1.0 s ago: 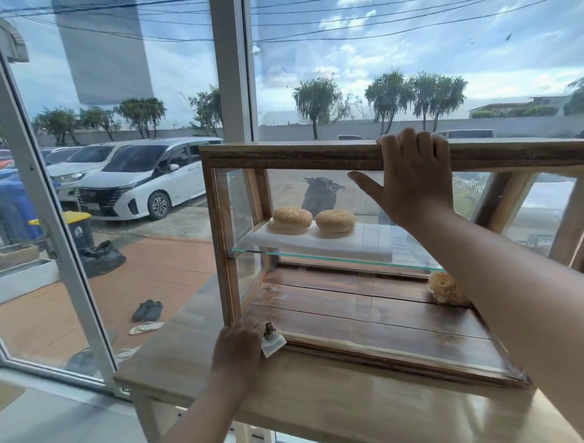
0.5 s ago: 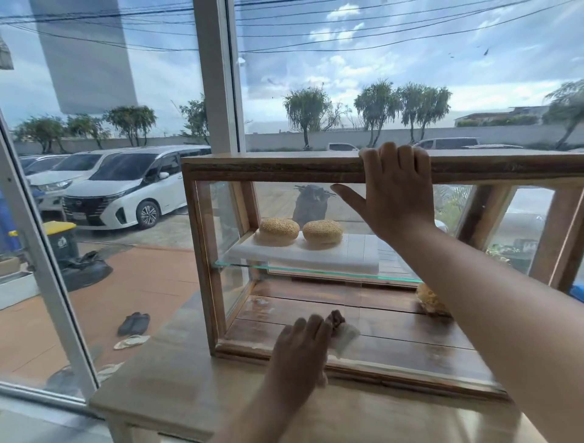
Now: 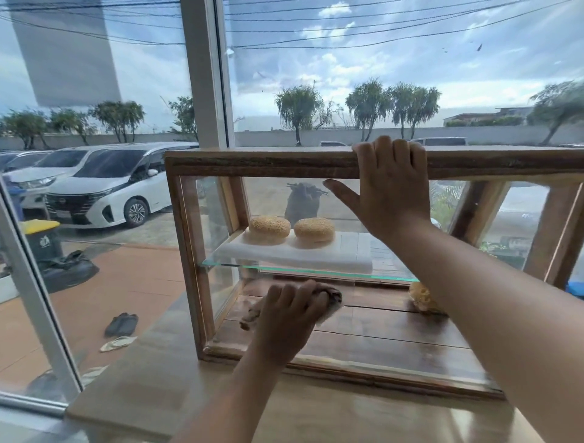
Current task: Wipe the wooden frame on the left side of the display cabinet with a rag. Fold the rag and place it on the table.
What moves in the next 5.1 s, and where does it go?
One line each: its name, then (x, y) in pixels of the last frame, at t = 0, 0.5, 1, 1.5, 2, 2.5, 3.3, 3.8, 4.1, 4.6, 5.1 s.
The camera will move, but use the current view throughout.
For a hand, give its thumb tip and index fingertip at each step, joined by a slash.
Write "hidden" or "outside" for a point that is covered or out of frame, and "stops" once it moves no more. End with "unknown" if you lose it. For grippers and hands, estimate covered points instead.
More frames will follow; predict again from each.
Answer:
beige rag with tags: (315, 300) (315, 375) (319, 384) (329, 421) (341, 419) (342, 424) (347, 425) (389, 424) outside outside outside
left hand: (306, 299)/(319, 293) (309, 388)/(301, 348) (312, 359)/(308, 363) (331, 416)/(326, 376) (317, 365)/(309, 370) (331, 379)/(325, 380) (334, 419)/(322, 376) (365, 395)/(358, 394) (492, 428)/(472, 415) outside outside/(563, 407)
right hand: (333, 174)/(370, 154) (337, 185)/(365, 138) (337, 380)/(347, 359) (366, 391)/(371, 398) (370, 398)/(378, 396) (353, 412)/(367, 407) (359, 399)/(368, 384) (411, 396)/(418, 403) (539, 424)/(551, 436) outside outside

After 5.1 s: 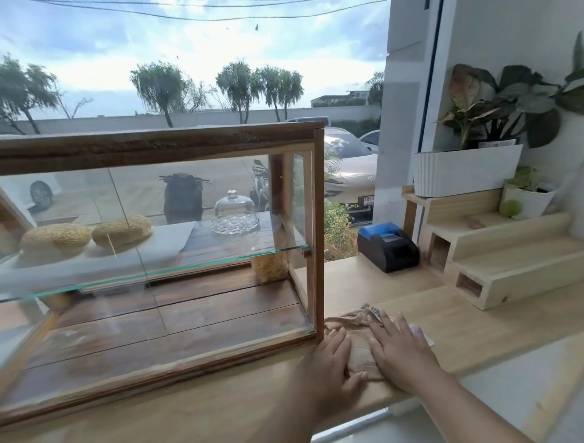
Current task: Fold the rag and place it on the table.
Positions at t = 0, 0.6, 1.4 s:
left hand: (364, 369)/(349, 327) (195, 435)/(195, 390) outside/(122, 399)
right hand: (373, 337)/(370, 312) (242, 401)/(249, 406) (201, 411)/(216, 368)

